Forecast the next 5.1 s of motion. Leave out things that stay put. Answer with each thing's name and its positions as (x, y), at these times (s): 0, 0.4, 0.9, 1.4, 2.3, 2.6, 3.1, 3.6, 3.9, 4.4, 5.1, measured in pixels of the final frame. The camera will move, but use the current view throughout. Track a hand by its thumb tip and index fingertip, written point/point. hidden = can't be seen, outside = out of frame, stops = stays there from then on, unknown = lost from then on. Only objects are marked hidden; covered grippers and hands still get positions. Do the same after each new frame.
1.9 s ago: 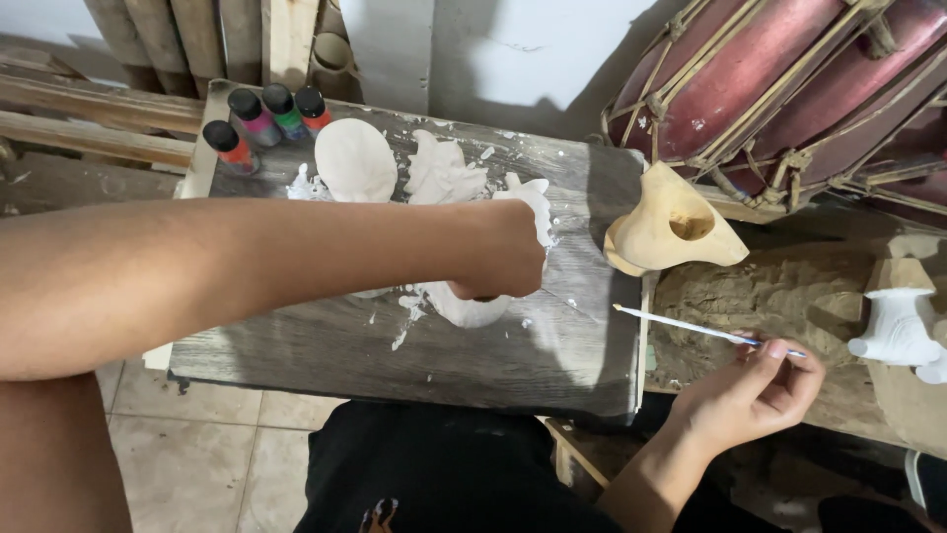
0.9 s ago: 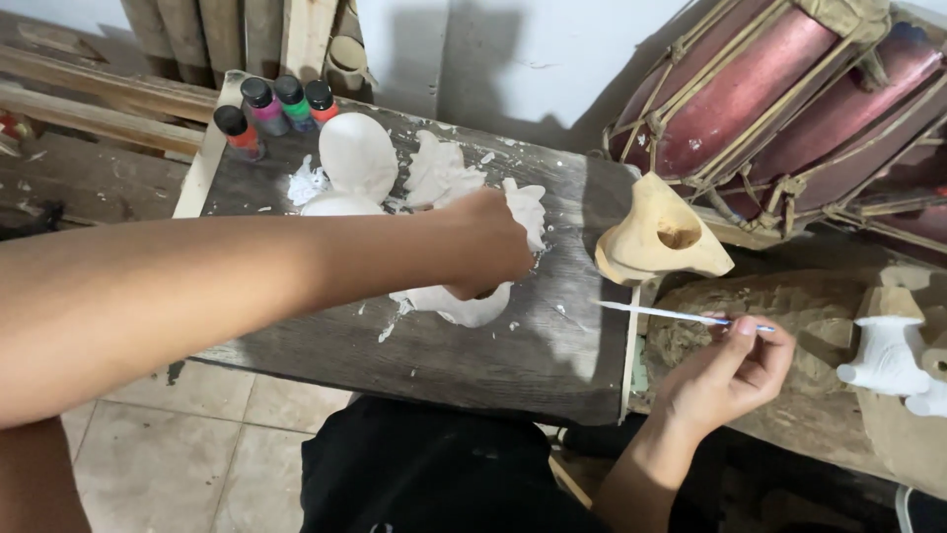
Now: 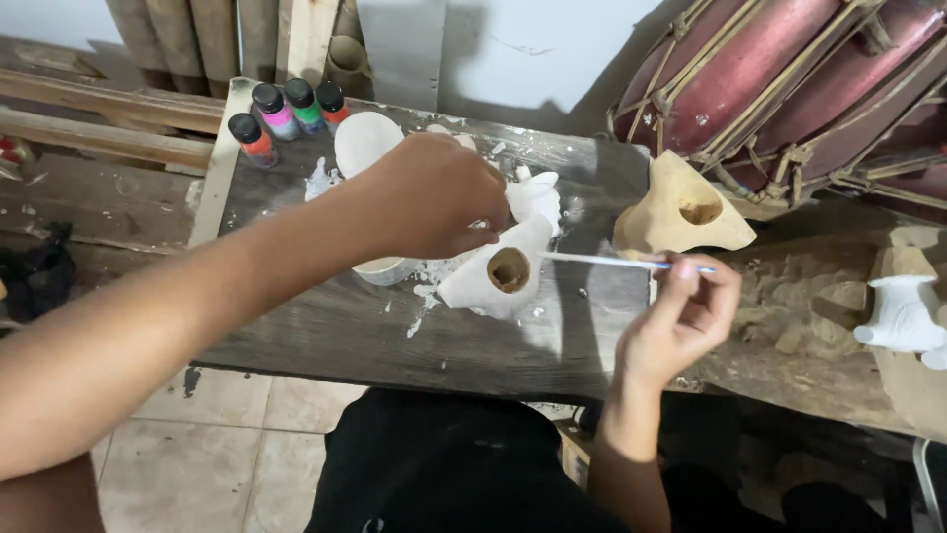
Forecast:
white-painted wooden torso piece: (500, 274) (500, 274) (500, 274) (500, 274) (491, 265) (491, 262) (489, 255) (490, 256) (489, 256) (493, 255) (478, 239)
thin blue and white paintbrush: (624, 262) (613, 271) (566, 273) hidden hidden hidden (399, 246) stops
left hand: (491, 231)/(490, 228) (467, 228)/(477, 215) (403, 203)/(409, 181) (352, 211)/(350, 195) (338, 238)/(344, 220) (342, 239)/(348, 221) (327, 243)/(330, 225) (335, 260)/(333, 250) (343, 262)/(342, 256) (349, 263)/(347, 251) (347, 253)/(350, 242)
right hand: (690, 261)/(693, 270) (675, 280)/(676, 287) (614, 257)/(618, 262) (453, 235)/(453, 204) (513, 268)/(516, 266) (513, 260)/(513, 257) (500, 239)/(500, 243) (492, 230)/(501, 243) (498, 253)/(494, 237) (502, 258)/(505, 242) (503, 242)/(514, 237)

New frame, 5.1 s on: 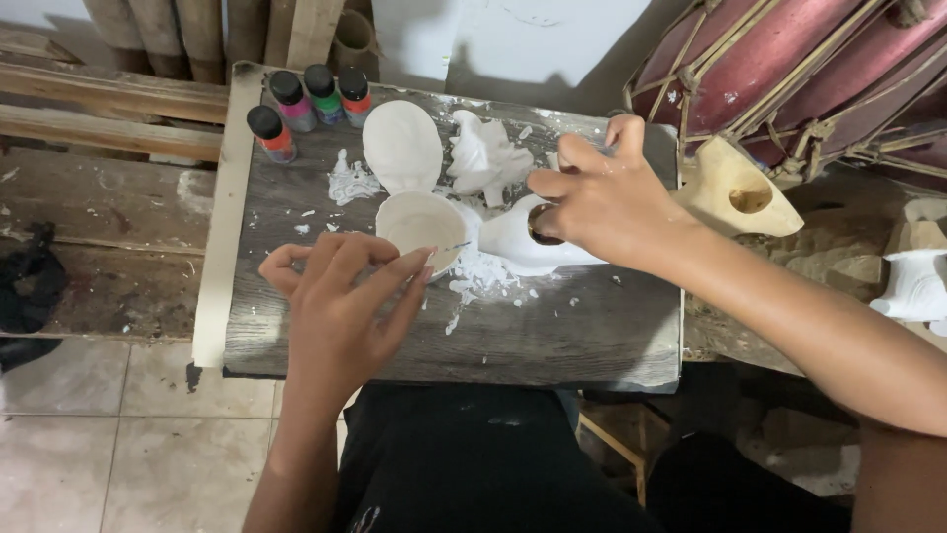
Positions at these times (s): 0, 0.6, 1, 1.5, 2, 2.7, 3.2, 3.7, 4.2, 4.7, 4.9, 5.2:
thin blue and white paintbrush: (454, 247) (454, 247) (454, 247) (454, 247) (454, 247) (454, 247) (454, 247) (443, 257) (423, 279) (415, 300) (495, 307) (598, 309)
white paint cup: (420, 232) (420, 232) (420, 232) (420, 232) (420, 232) (420, 232) (420, 232) (413, 249) (371, 272) (381, 278) (391, 283) (402, 278)
left hand: (419, 266)/(427, 256) (414, 274)/(411, 251) (406, 262)/(405, 238) (392, 250)/(404, 232) (387, 250)/(399, 231) (391, 262)/(396, 254) (420, 299)/(306, 207) (429, 287)/(332, 208) (372, 289)/(292, 271) (389, 305)/(297, 272) (403, 324)/(296, 228) (414, 327)/(305, 211)
right hand: (558, 240)/(571, 235) (553, 237)/(584, 254) (564, 239)/(566, 233) (558, 248)/(551, 239) (556, 233)/(562, 245) (533, 249)/(532, 247) (517, 266)/(513, 235) (442, 292)/(454, 256) (440, 293)/(431, 291) (410, 315)/(407, 300) (519, 311)/(509, 304) (662, 330)/(654, 326)

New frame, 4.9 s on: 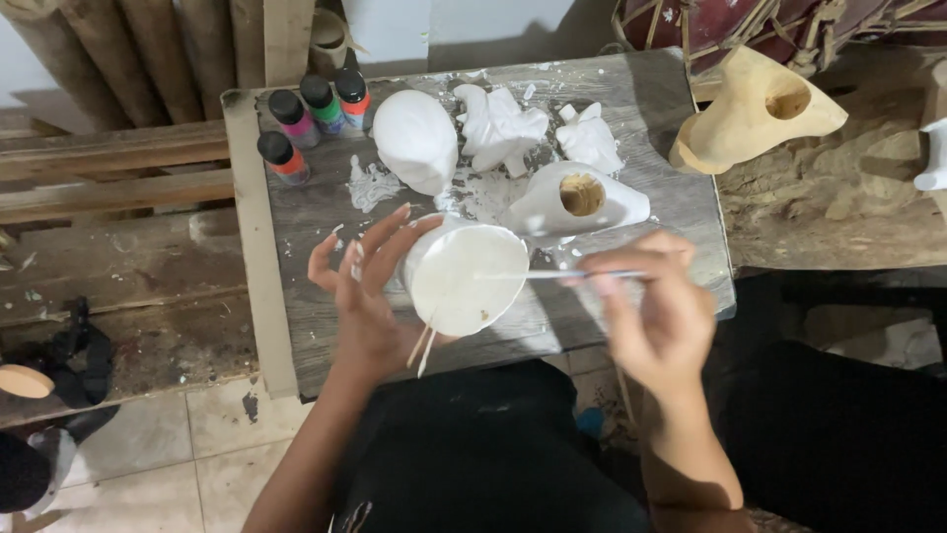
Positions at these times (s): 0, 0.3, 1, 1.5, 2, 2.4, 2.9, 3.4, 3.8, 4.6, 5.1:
thin blue and white paintbrush: (559, 274) (659, 251) (654, 223) (634, 213) (638, 190) (610, 203) (617, 202) (596, 215) (634, 203) (678, 207) (528, 292)
white paint cup: (465, 275) (465, 268) (467, 262) (463, 262) (460, 249) (462, 248) (469, 251) (474, 251) (473, 252) (458, 256) (477, 280)
left hand: (476, 313)/(363, 245) (480, 313)/(358, 225) (480, 308)/(414, 223) (477, 304)/(423, 236) (472, 287)/(386, 224) (481, 287)/(423, 226) (490, 287)/(428, 225) (497, 290)/(431, 230) (491, 286)/(386, 245) (487, 293)/(417, 246) (487, 317)/(380, 287)
right hand: (598, 273)/(584, 268) (742, 257)/(729, 255) (730, 220)/(721, 219) (704, 200)/(694, 203) (717, 167)/(705, 170) (670, 174)/(660, 179) (697, 176)/(687, 178) (667, 195)/(655, 197) (708, 182)/(693, 183) (756, 197)/(738, 199) (581, 304)/(575, 298)

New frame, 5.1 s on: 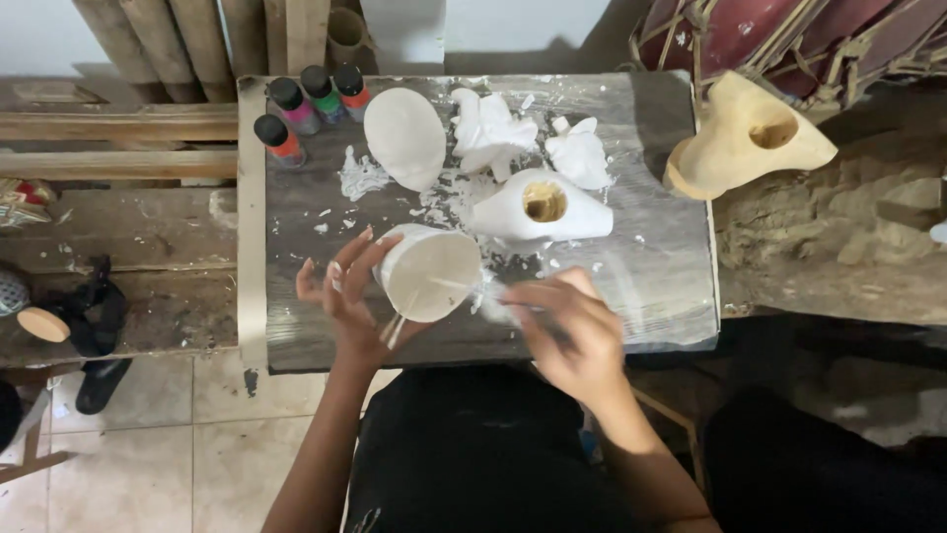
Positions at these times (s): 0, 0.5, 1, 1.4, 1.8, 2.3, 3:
thin blue and white paintbrush: (481, 292) (530, 292) (573, 292) (596, 280) (577, 282) (587, 280) (585, 278)
white paint cup: (428, 272) (411, 295) (426, 267) (432, 263) (425, 259) stops
left hand: (443, 313)/(330, 266) (443, 330)/(344, 336) (449, 306)/(378, 238) (456, 306)/(394, 241) (453, 305)/(377, 232) (422, 314)/(289, 250) (431, 316)/(313, 240)
right hand: (515, 305)/(509, 298) (452, 308)/(441, 305) (633, 313)/(624, 306) (640, 291)/(629, 290) (615, 300)/(606, 298) (627, 307)/(616, 300) (625, 301)/(615, 295)

